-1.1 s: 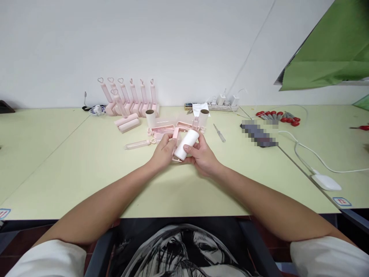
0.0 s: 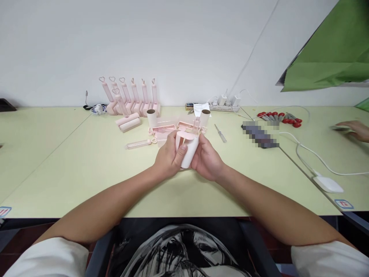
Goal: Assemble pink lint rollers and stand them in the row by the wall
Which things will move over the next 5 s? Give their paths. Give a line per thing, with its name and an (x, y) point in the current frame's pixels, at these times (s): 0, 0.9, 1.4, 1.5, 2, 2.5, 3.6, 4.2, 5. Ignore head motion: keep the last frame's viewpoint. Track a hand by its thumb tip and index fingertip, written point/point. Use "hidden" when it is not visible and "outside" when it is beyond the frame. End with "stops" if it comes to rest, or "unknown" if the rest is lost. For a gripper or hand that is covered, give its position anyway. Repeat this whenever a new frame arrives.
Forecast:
white sticky roll with pink end caps: (190, 152) (186, 155) (187, 155) (187, 155) (189, 156) (189, 157) (187, 154) (186, 154) (190, 161)
pink lint roller housing: (182, 148) (180, 160) (181, 161) (182, 161) (183, 161) (183, 162) (182, 159) (182, 159) (184, 167)
left hand: (186, 145)/(181, 133) (180, 147)/(184, 140) (180, 149)/(183, 144) (180, 147)/(183, 143) (180, 145)/(184, 142) (180, 145)/(183, 143) (181, 151)/(179, 143) (180, 149)/(177, 143) (183, 147)/(178, 142)
right hand: (198, 132)/(180, 133) (183, 161)/(183, 135) (186, 162)/(180, 137) (187, 162)/(180, 137) (187, 163)/(180, 139) (187, 164)/(179, 142) (189, 164)/(177, 138) (187, 163)/(179, 137) (184, 165)/(182, 139)

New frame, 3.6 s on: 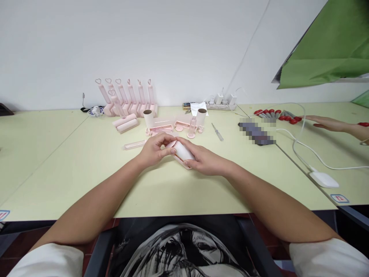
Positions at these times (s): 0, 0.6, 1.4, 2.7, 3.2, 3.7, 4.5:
white sticky roll with pink end caps: (183, 153) (183, 153) (187, 160) (196, 148) (201, 142) stops
pink lint roller housing: (179, 158) (179, 158) (182, 166) (192, 152) (193, 144) stops
clear pink handle with heart loop: (135, 145) (135, 145) (135, 145) (135, 128) (166, 138) (173, 147) (173, 152)
left hand: (177, 151)/(176, 143) (176, 149)/(174, 143) (180, 147)/(175, 141) (138, 127)/(139, 127) (164, 149)/(170, 136) (171, 156)/(172, 147) (171, 152)/(173, 157)
right hand: (186, 163)/(173, 138) (184, 162)/(175, 136) (181, 164)/(179, 139) (191, 150)/(189, 138) (196, 141)/(194, 129) stops

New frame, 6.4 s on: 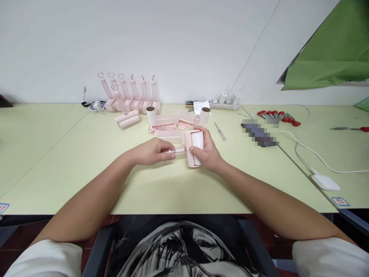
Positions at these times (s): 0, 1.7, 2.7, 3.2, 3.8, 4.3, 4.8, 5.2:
white sticky roll with pink end caps: (197, 148) (182, 137) (187, 140) (189, 141) (192, 145) (203, 144) (215, 143) (215, 143)
pink lint roller housing: (189, 149) (173, 139) (178, 142) (180, 144) (184, 147) (187, 145) (220, 140) (220, 140)
clear pink handle with heart loop: (174, 152) (159, 139) (165, 144) (167, 147) (171, 150) (176, 152) (227, 122) (228, 122)
translucent roller cover: (170, 136) hidden (199, 138) (194, 141) (193, 145) (203, 145) (213, 144) (213, 145)
left hand: (176, 157)/(171, 159) (158, 147)/(159, 147) (165, 149)/(164, 152) (167, 151)/(166, 154) (172, 153)/(168, 159) (178, 152)/(186, 148) (182, 160)/(183, 154) (181, 161)/(182, 156)
right hand: (190, 148)/(194, 130) (171, 146)/(168, 136) (197, 140)/(198, 122) (193, 143)/(193, 126) (190, 144)/(189, 131) (189, 156)/(184, 150) (225, 141)/(218, 130) (220, 134)/(223, 136)

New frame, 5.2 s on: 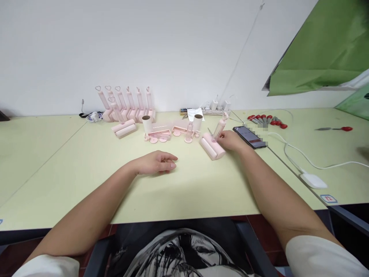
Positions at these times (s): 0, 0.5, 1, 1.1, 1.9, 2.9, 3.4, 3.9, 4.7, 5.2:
white sticky roll with pink end caps: (210, 148) (209, 148) (214, 142) (216, 133) (172, 113) (176, 115) stops
pink lint roller housing: (214, 145) (214, 145) (219, 138) (223, 131) (173, 111) (177, 112) stops
clear pink handle with heart loop: (220, 127) (220, 127) (232, 118) (242, 107) (176, 94) (178, 97) stops
translucent roller cover: (208, 149) (208, 150) (212, 144) (214, 135) (172, 116) (176, 117) stops
left hand: (177, 166)/(178, 161) (177, 167)/(178, 162) (177, 167)/(178, 164) (178, 167)/(178, 165) (177, 167)/(178, 168) (177, 167)/(179, 165) (177, 166)/(179, 165) (175, 162)/(175, 162) (150, 139)/(150, 134) (166, 148)/(166, 136)
right hand: (214, 139)/(217, 141) (212, 144)/(209, 138) (218, 135)/(217, 134) (222, 126)/(221, 126) (169, 101)/(174, 100) (175, 103)/(181, 102) (192, 104)/(191, 104) (193, 133)/(200, 120) (193, 147)/(195, 149) (189, 149)/(191, 152)

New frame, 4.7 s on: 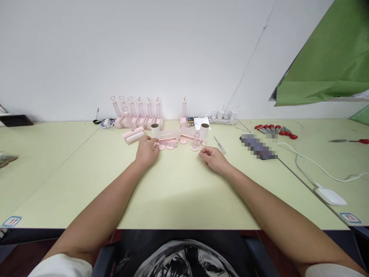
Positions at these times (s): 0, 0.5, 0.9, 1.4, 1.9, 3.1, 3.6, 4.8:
clear pink handle: (167, 144) (167, 144) (171, 147) (179, 160) (175, 160) (178, 159) (182, 161) (183, 165)
pink heart loop cap: (204, 142) (204, 142) (204, 142) (204, 142) (204, 150) (199, 152) (194, 159) (196, 162)
left hand: (158, 146)/(158, 141) (173, 155)/(173, 143) (169, 152)/(173, 145) (178, 160)/(180, 160) (173, 162)/(176, 160) (177, 161)/(180, 156) (181, 164)/(184, 158) (184, 168)/(183, 165)
right hand: (199, 154)/(201, 157) (196, 157)/(197, 160) (201, 153)/(202, 156) (205, 146)/(203, 143) (205, 149)/(207, 151) (201, 155)/(200, 152) (192, 162)/(189, 159) (191, 163)/(197, 171)

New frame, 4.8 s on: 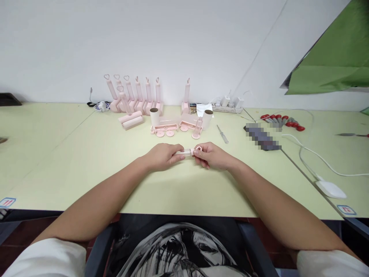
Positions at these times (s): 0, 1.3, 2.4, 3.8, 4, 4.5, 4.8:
clear pink handle: (183, 153) (183, 152) (166, 129) (145, 140) stops
pink heart loop cap: (197, 151) (196, 151) (175, 126) (151, 130) stops
white sticky roll with cardboard core: (155, 117) (155, 117) (155, 117) (153, 118) (154, 117) (187, 140) (192, 143)
left hand: (184, 156)/(182, 153) (183, 157)/(179, 151) (166, 134)/(165, 133) (154, 114)/(155, 111) (153, 112)/(155, 112) (182, 137)/(184, 139) (180, 138)/(180, 130)
right hand: (191, 151)/(197, 159) (191, 149)/(196, 159) (188, 149)/(188, 154) (186, 157)/(186, 157) (187, 158)/(185, 157) (189, 149)/(190, 137) (189, 147)/(190, 139)

